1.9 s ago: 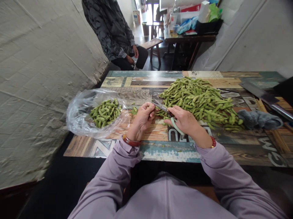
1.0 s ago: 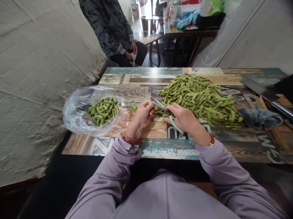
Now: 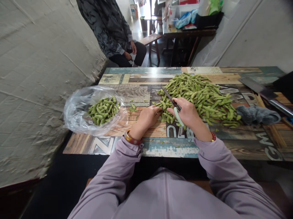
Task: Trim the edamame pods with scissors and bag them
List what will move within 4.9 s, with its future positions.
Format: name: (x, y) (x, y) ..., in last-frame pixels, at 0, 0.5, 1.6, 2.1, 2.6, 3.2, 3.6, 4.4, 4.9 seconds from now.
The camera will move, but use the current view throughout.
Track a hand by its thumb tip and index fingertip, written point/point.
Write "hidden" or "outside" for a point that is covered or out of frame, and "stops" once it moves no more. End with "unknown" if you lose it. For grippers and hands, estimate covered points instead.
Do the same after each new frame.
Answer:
scissors with pale green handles: (174, 104) (172, 104) (166, 109) (166, 110) (166, 110) (172, 107) (167, 107) (165, 109) (165, 109)
left hand: (161, 114)/(163, 114) (158, 106)/(156, 107) (160, 106)/(158, 106) (160, 107)/(158, 107) (162, 108)/(159, 108) (159, 106)/(155, 105) (156, 104)/(152, 103) (159, 106)/(155, 104) (159, 105)/(156, 105)
right hand: (168, 108)/(169, 101) (167, 109)/(168, 101) (162, 119)/(163, 108) (164, 119)/(164, 111) (162, 119)/(164, 110) (166, 113)/(167, 105) (164, 114)/(165, 106) (163, 118)/(164, 108) (162, 118)/(164, 110)

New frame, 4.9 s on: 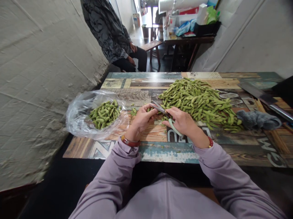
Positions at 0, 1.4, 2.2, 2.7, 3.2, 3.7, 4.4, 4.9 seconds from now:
scissors with pale green handles: (166, 113) (173, 109) (172, 110) (169, 111) (168, 112) (167, 112) (166, 113) (166, 114)
left hand: (160, 110)/(157, 109) (152, 104)/(149, 107) (156, 113)/(156, 116) (157, 109)/(154, 110) (160, 110)/(158, 109) (160, 108)/(158, 110) (161, 110)/(159, 111) (161, 110)/(159, 113)
right hand: (163, 122)/(164, 114) (167, 114)/(169, 108) (167, 115)/(168, 108) (165, 120)/(166, 110) (164, 120)/(165, 111) (164, 121)/(165, 111) (163, 122)/(164, 113) (164, 122)/(164, 114)

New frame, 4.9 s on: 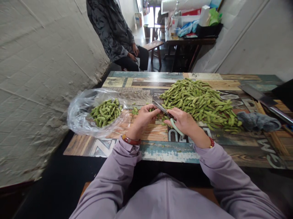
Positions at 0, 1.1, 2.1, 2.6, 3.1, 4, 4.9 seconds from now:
scissors with pale green handles: (167, 114) (167, 112) (167, 112) (173, 109) (174, 108) (180, 105) (171, 110)
handful of green edamame pods: (152, 110) (149, 112) (151, 113) (149, 112) (121, 98) hidden hidden
left hand: (163, 110)/(161, 112) (155, 103)/(151, 105) (157, 104)/(153, 107) (152, 101)/(150, 106) (129, 95)/(127, 95) (162, 110)/(164, 111) (159, 107)/(161, 106)
right hand: (165, 121)/(165, 114) (165, 121)/(167, 112) (165, 120)/(165, 113) (168, 114)/(170, 107) (169, 113)/(171, 107) (173, 108)/(174, 102) (167, 116)/(168, 108)

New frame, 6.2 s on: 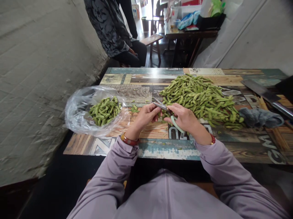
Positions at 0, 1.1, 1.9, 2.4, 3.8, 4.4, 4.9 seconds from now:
handful of green edamame pods: (158, 109) (153, 105) (157, 107) (151, 106) (154, 107) stops
left hand: (163, 108)/(162, 114) (154, 102)/(151, 102) (159, 104)/(157, 106) (154, 100)/(151, 104) (158, 104)/(156, 105) (160, 106)/(158, 107) (159, 104)/(157, 110)

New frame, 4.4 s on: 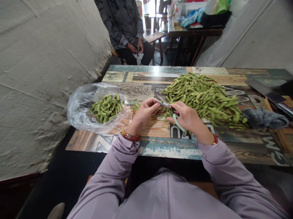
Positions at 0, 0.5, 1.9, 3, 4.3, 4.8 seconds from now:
left hand: (162, 104)/(161, 105) (161, 102)/(159, 108) (165, 107)/(165, 110) (163, 106)/(162, 112) stops

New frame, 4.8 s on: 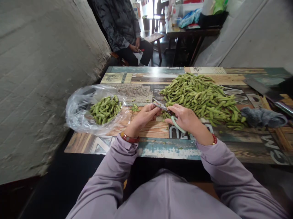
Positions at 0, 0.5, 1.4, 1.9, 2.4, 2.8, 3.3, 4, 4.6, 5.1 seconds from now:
handful of green edamame pods: (157, 108) (156, 109) (158, 109) (155, 106) (151, 106) (151, 105) (152, 105) (154, 107) (149, 107) (150, 108)
left hand: (164, 107)/(162, 113) (164, 108)/(159, 114) (165, 109)/(164, 112) (158, 103)/(158, 107) (154, 100)/(154, 103) (156, 101)/(154, 105) (159, 103)/(157, 106) (162, 105)/(160, 111) (152, 101)/(152, 103) (154, 101)/(150, 104)
right hand: (166, 120)/(166, 111) (167, 119)/(167, 113) (166, 120)/(167, 112) (167, 114)/(168, 106) (166, 115)/(167, 107) (165, 117)/(167, 107) (165, 119)/(166, 108) (166, 119)/(166, 111) (167, 115)/(167, 108) (166, 116)/(167, 108)

